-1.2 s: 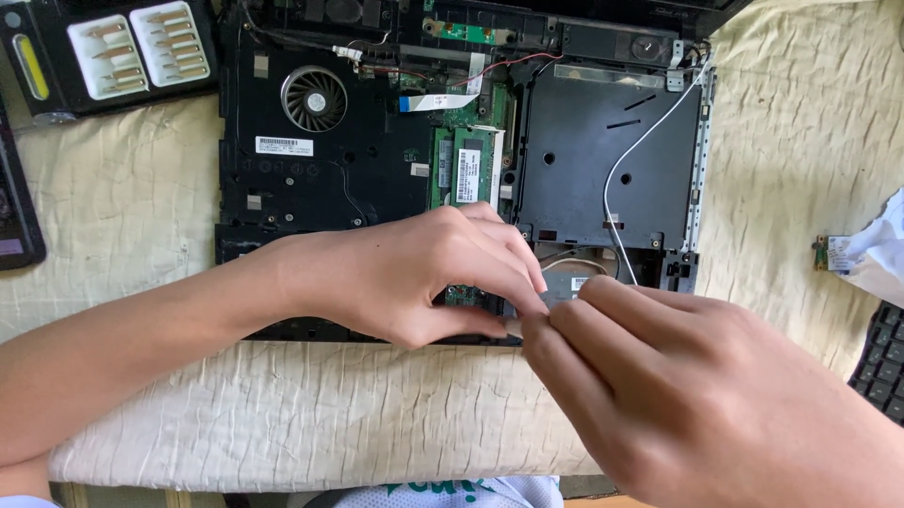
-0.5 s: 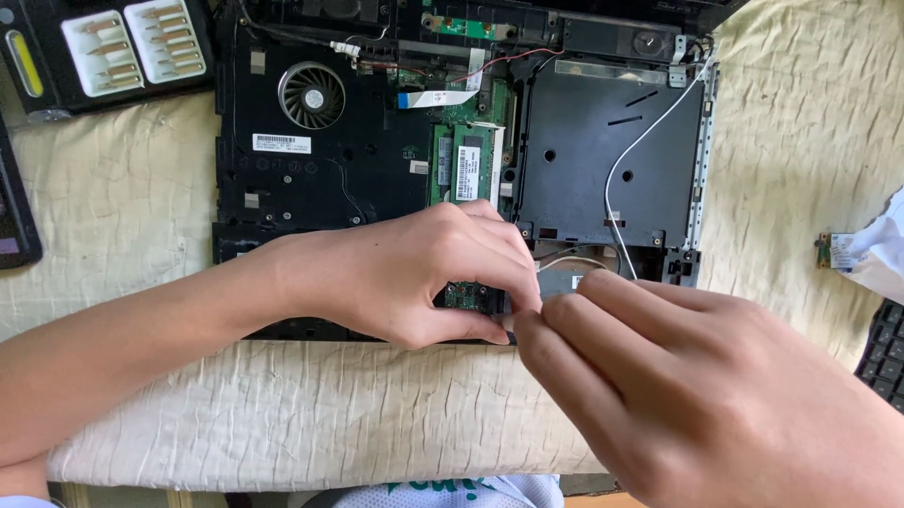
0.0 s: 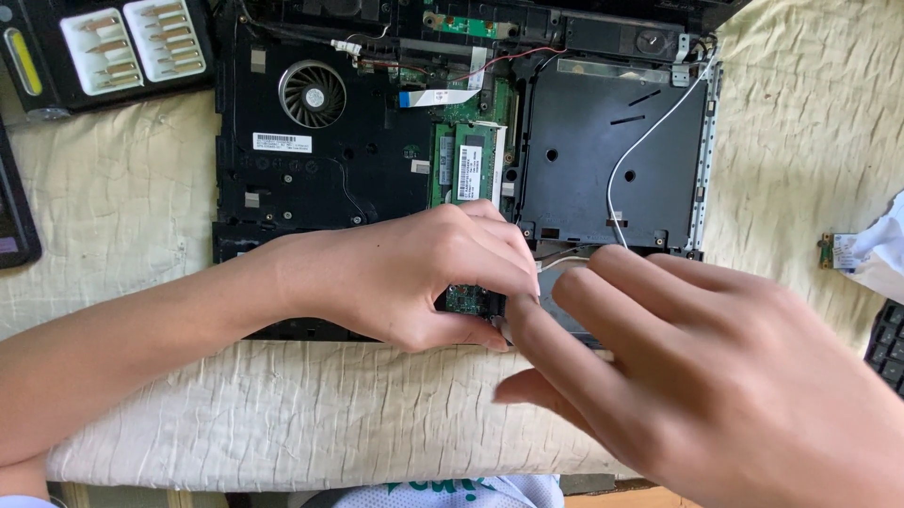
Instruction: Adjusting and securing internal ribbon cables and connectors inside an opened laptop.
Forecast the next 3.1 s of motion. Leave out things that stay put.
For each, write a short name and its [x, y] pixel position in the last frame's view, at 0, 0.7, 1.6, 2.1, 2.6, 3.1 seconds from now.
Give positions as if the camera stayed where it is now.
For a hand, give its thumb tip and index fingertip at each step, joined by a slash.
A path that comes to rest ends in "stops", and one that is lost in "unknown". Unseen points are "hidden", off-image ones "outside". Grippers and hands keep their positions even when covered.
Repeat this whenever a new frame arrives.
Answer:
white precision screwdriver: [506, 330] [513, 332] hidden hidden [593, 113] [589, 112]
left hand: [481, 359]/[514, 326] [488, 355]/[515, 337] [505, 252]/[538, 225] [494, 167]/[489, 166] [493, 166]/[480, 171] [482, 164]/[477, 168]
right hand: [519, 378]/[539, 312] [545, 380]/[540, 318] unknown

